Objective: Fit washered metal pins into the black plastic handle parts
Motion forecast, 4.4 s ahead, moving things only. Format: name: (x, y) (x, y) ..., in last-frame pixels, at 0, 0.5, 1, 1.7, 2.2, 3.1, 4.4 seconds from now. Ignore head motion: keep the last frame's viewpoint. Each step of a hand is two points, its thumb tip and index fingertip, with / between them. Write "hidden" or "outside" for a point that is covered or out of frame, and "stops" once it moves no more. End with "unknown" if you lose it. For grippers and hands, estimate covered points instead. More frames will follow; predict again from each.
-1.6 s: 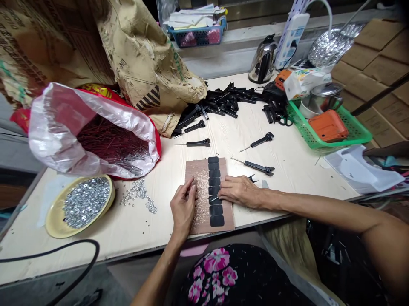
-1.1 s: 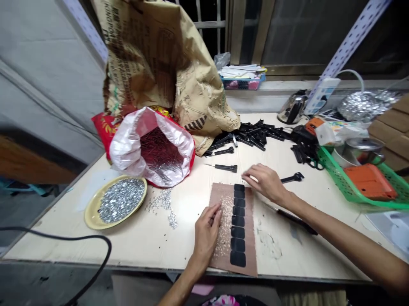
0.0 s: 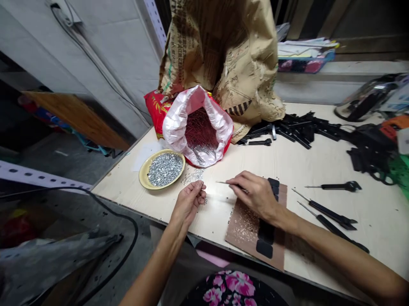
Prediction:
black plastic handle with metal pin: (251, 187) (263, 191) (272, 195) (282, 198) (308, 202) stops
left hand: (204, 184)/(204, 185) (233, 182)/(231, 180) (245, 182)/(240, 179) (257, 186)/(254, 183) (257, 191)/(253, 182) (282, 192)/(281, 189) (280, 194)/(285, 188)
right hand: (234, 186)/(227, 183) (248, 188)/(241, 184) (258, 190)/(254, 187) (271, 191)/(266, 189) (296, 195)/(291, 195) stops

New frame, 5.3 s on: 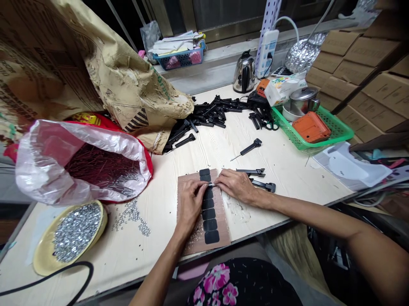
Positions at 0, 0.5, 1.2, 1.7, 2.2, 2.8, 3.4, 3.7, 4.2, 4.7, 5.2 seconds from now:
black plastic handle with metal pin: (233, 181) (227, 181) (229, 183) (231, 183) (230, 186) (229, 187) stops
left hand: (207, 185)/(208, 184) (199, 185)/(202, 185) (203, 188)/(202, 186) (203, 188)/(203, 185) (202, 188)/(203, 186) (203, 188)/(202, 189) (203, 190)/(203, 192) (201, 189)/(201, 188) stops
right hand: (219, 184)/(217, 184) (216, 184)/(212, 183) (219, 185)/(217, 187) (215, 187)/(216, 188) (213, 187)/(213, 189) (211, 189)/(213, 191) (211, 191)/(211, 191) (210, 189)/(210, 189) (211, 188)/(212, 190) (211, 186)/(212, 189) (207, 187)/(209, 188)

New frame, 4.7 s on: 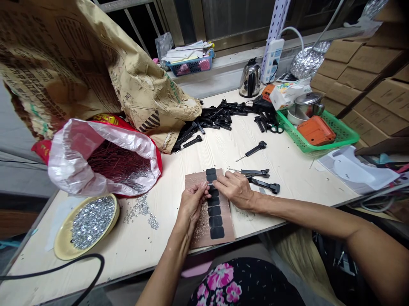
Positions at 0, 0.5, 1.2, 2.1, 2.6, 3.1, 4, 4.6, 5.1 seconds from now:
black plastic handle with metal pin: (231, 182) (231, 184) (230, 181) (231, 182) (229, 184) (237, 180) (239, 191) (239, 194) (244, 197)
left hand: (210, 183)/(208, 184) (207, 183)/(207, 185) (208, 182)/(209, 184) (206, 182)/(208, 186) (207, 182)/(208, 187) (201, 181)/(206, 179) (199, 184)/(199, 175) (195, 184)/(196, 176) (194, 186)/(195, 177)
right hand: (217, 183)/(218, 187) (214, 184)/(215, 185) (216, 182)/(217, 183) (213, 183)/(213, 183) (213, 185)/(212, 188) (221, 182)/(220, 182) (222, 196)/(223, 200) (217, 195)/(221, 201) (221, 206)/(226, 210)

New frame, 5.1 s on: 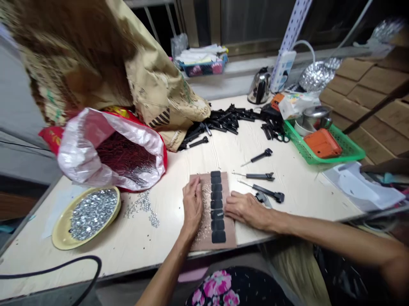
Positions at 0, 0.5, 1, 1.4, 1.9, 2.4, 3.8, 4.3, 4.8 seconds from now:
black plastic handle with metal pin: (248, 203) (270, 195) stops
black plastic handle with metal pin: (198, 143) (198, 143) (198, 143) (198, 143) (198, 143) (198, 143) (211, 154) (211, 173) (207, 185)
left hand: (200, 186)/(201, 178) (196, 204)/(196, 191) (221, 244)/(220, 224) (223, 235)/(221, 213) (225, 225)/(219, 197) (222, 200)/(214, 174) (140, 217)/(143, 210) (145, 205)/(150, 205) (160, 199)/(159, 199)
right hand: (226, 209)/(231, 214) (238, 202)/(230, 200) (215, 206)/(213, 181) (222, 191)/(221, 166) (230, 191)/(229, 168) (235, 189)/(235, 167) (196, 154)/(196, 154) (198, 178)/(195, 177) (195, 186)/(186, 183)

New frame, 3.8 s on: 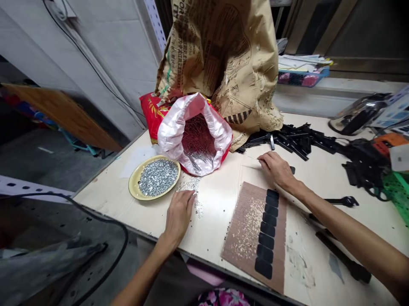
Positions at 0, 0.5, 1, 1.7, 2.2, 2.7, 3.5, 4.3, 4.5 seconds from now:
black plastic handle with metal pin: (276, 167) (280, 191) (280, 205) (276, 215) (283, 220) (289, 226) (292, 224) (304, 229) (313, 222)
left hand: (195, 197)/(196, 192) (197, 187)/(200, 188) (222, 192)/(218, 191) (242, 200)/(236, 196) (250, 202)/(245, 197) (255, 205)/(251, 199) (266, 206)/(260, 198) (259, 201)/(262, 198) (262, 207)/(260, 197)
right hand: (261, 162)/(259, 161) (265, 190)/(260, 186) (267, 199)/(257, 191) (257, 208)/(245, 199) (262, 212)/(252, 202) (268, 214)/(261, 210) (277, 217)/(272, 214) (288, 220)/(282, 214) (293, 213)/(287, 210)

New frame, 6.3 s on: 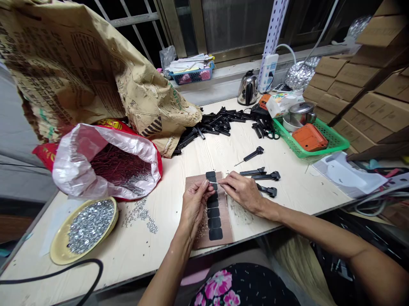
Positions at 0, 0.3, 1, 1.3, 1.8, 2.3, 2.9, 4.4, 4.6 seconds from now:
left hand: (210, 182)/(208, 183) (212, 182)/(210, 183) (213, 183)/(212, 180) (212, 183)/(211, 180) (209, 182)/(208, 180) (208, 183)/(207, 181) (209, 184)/(207, 182) (197, 183)/(198, 178) (207, 187)/(210, 178)
right hand: (224, 186)/(219, 184) (226, 185)/(221, 183) (224, 186)/(224, 187) (222, 184)/(223, 186) (219, 183)/(220, 185) (218, 183)/(219, 185) (216, 185)/(217, 185) (222, 183)/(224, 184) (222, 183)/(224, 183)

